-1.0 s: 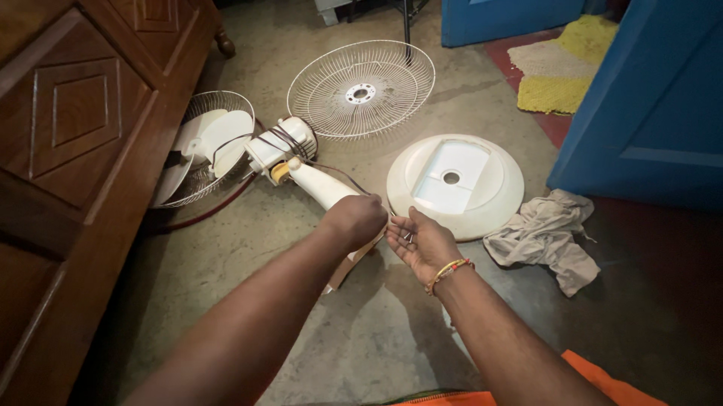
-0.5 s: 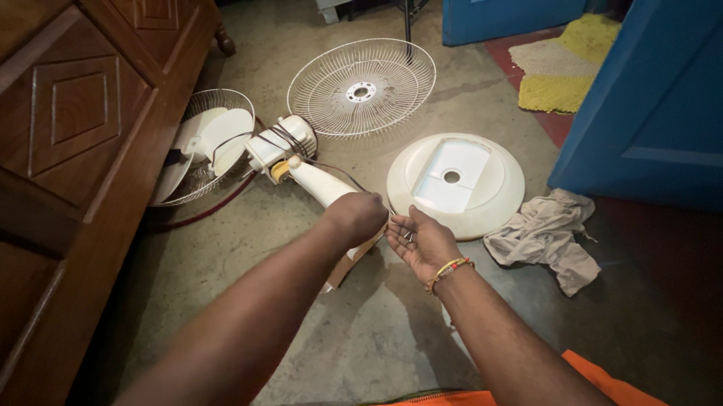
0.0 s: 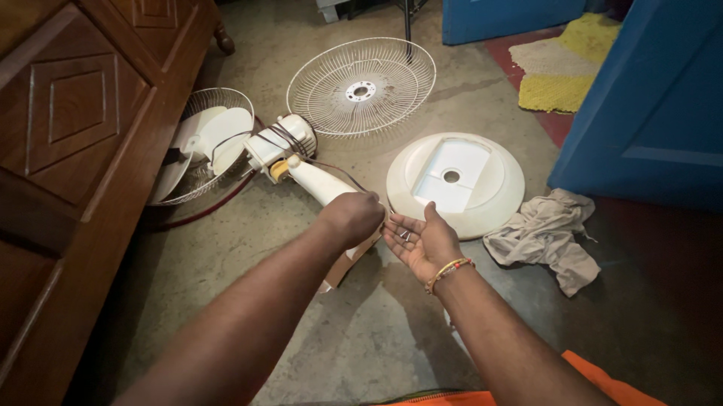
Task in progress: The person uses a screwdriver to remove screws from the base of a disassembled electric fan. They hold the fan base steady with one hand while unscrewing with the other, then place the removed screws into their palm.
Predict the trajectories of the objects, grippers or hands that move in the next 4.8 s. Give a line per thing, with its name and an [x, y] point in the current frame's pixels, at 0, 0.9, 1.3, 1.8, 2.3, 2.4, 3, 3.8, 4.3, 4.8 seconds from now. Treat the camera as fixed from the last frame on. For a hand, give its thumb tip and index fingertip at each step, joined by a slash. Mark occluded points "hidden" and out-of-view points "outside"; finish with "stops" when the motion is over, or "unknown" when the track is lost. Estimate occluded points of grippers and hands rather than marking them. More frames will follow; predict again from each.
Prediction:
small metal screws: [404, 236] [419, 238] [416, 233] [417, 234] stops
left hand: [371, 221]/[366, 224] [376, 250]/[371, 246] [387, 253]/[383, 246] [393, 254]/[390, 245] [389, 259]/[386, 251] [388, 259]/[385, 251] [391, 261]/[388, 253] [389, 261]/[381, 256] stops
right hand: [432, 203]/[393, 218] [450, 211]/[409, 222] [447, 206]/[407, 218] [445, 205]/[408, 217] [443, 202]/[409, 214] [442, 201]/[409, 213] [439, 200]/[409, 213] stops

